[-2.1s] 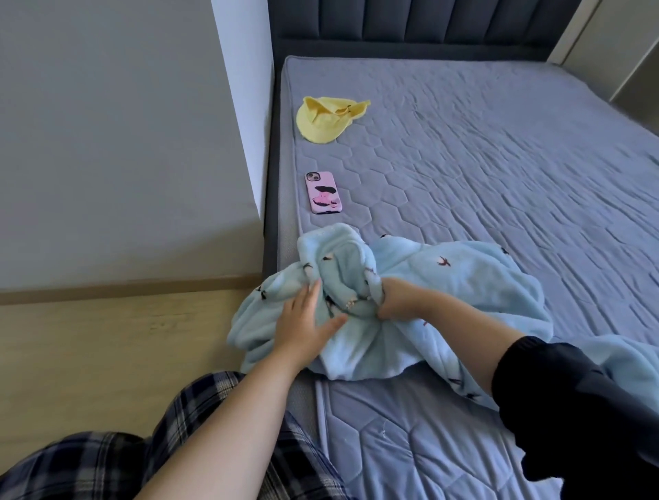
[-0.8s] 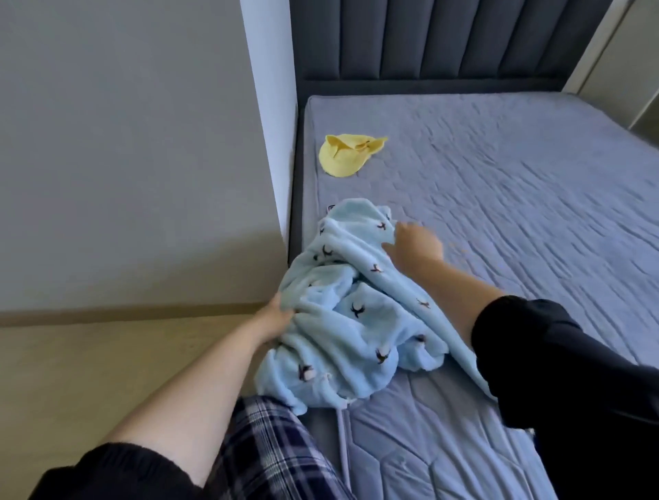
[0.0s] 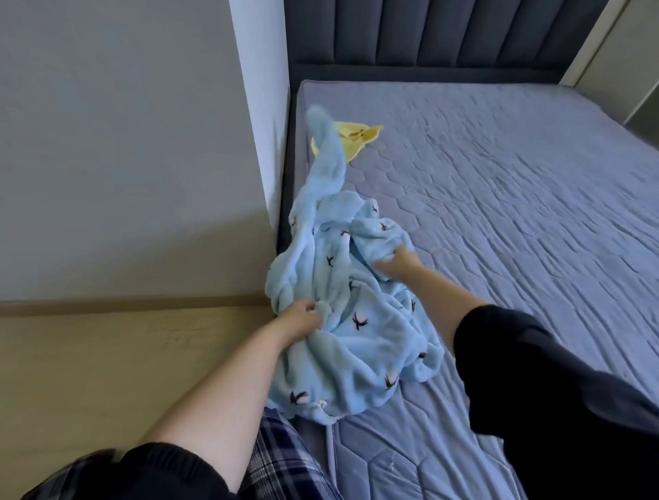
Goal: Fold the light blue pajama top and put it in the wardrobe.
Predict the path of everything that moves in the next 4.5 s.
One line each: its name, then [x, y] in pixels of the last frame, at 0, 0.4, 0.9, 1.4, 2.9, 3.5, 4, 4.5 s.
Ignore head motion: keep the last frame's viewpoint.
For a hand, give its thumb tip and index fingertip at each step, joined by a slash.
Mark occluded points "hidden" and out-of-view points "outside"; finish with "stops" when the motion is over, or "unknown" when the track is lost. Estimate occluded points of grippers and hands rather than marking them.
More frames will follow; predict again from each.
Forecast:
light blue fleece pajama top: [350, 304] [354, 302] [374, 324] [372, 325] [416, 79] outside outside outside
left hand: [322, 318]/[327, 316] [318, 287]/[324, 306] [378, 352]/[350, 365] [363, 306]/[358, 299] outside unknown
right hand: [374, 265]/[391, 255] [456, 271]/[462, 260] [414, 292]/[439, 277] [451, 297]/[457, 260] outside unknown

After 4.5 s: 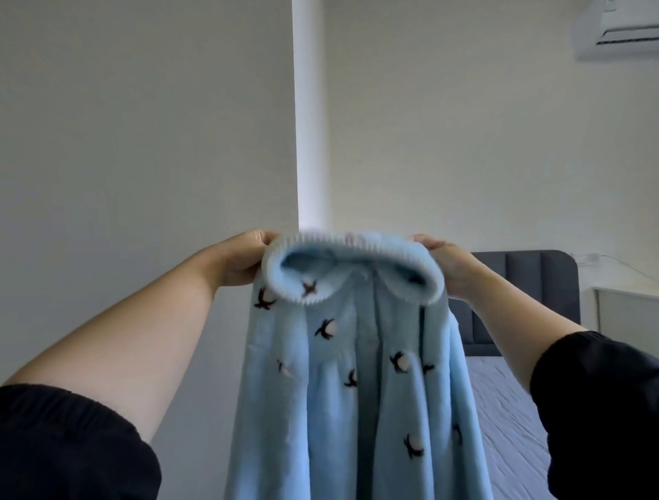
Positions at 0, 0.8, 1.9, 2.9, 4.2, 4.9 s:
light blue fleece pajama top: [355, 392] [344, 411] outside outside outside outside
left hand: [298, 263]/[312, 257] [292, 287]/[283, 272] [351, 339]/[344, 336] [408, 488]/[394, 451] outside outside
right hand: [409, 266]/[401, 253] [398, 272]/[411, 276] [489, 332]/[483, 322] [437, 474]/[445, 439] outside outside

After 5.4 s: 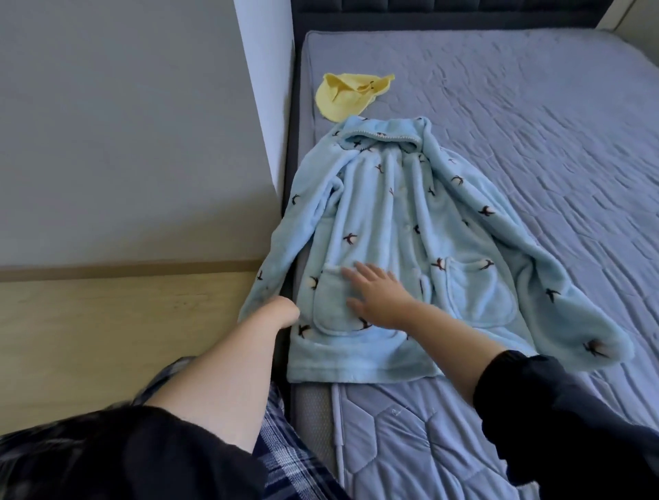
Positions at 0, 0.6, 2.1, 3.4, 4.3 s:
light blue fleece pajama top: [402, 247] [404, 252] [400, 240] [410, 248] [417, 243]
left hand: [287, 312]/[285, 322] [241, 271]/[241, 299] [233, 195]/[237, 193] [397, 254]/[401, 257] [435, 283]/[449, 281]
right hand: [350, 297]/[345, 268] [335, 289]/[340, 273] [315, 254]/[319, 222] [490, 302]/[477, 298] [504, 186]/[515, 178]

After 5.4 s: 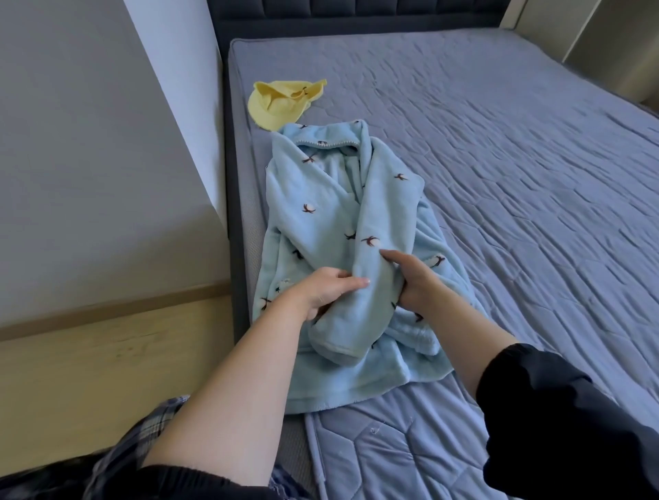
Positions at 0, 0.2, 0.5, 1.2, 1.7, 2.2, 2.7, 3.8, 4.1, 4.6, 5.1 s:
light blue fleece pajama top: [350, 253] [346, 252] [343, 251] [350, 259] [352, 259] [356, 253] [346, 256] [368, 279] [360, 284] [358, 281] [357, 277]
left hand: [368, 280]/[367, 287] [342, 249]/[332, 244] [352, 279]/[352, 276] [337, 270]/[327, 237] [349, 318]/[343, 281] [340, 241]/[337, 216] [287, 174]/[274, 155] [314, 221]/[303, 212] [321, 230]/[294, 258] [317, 238]/[301, 238] [322, 223]/[314, 203]
right hand: [375, 253]/[368, 256] [394, 229]/[379, 231] [389, 238]/[371, 238] [376, 263]/[383, 230] [379, 282]/[384, 258] [361, 206]/[369, 181] [384, 160]/[385, 170] [420, 197]/[425, 193] [398, 221]/[409, 238] [390, 220]/[400, 229] [376, 214]/[382, 202]

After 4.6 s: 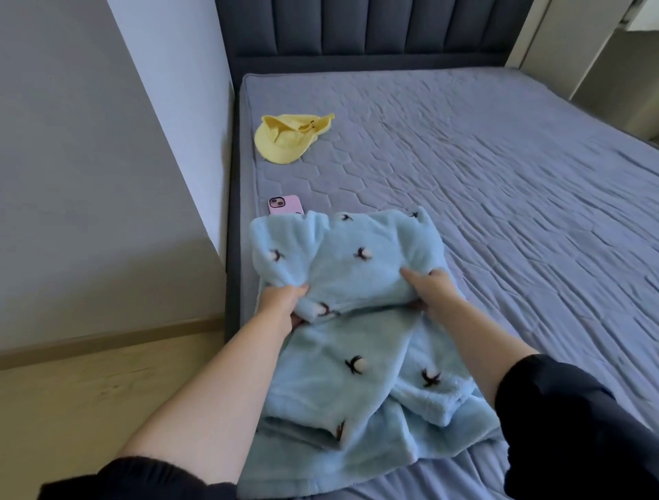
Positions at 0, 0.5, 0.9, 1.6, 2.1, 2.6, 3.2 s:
light blue fleece pajama top: [360, 330] [359, 324] [354, 318] [335, 265] [361, 315] [361, 318] [357, 323]
left hand: [317, 282]/[300, 280] [323, 264]/[316, 242] [312, 251]/[304, 209] [242, 193]/[252, 171] [312, 318]/[292, 327] [339, 320]/[322, 278] [247, 317]/[228, 310]
right hand: [396, 264]/[407, 272] [381, 256]/[388, 242] [368, 238]/[360, 200] [372, 187]/[363, 179] [400, 346]/[393, 328] [353, 260]/[347, 253] [417, 280]/[426, 267]

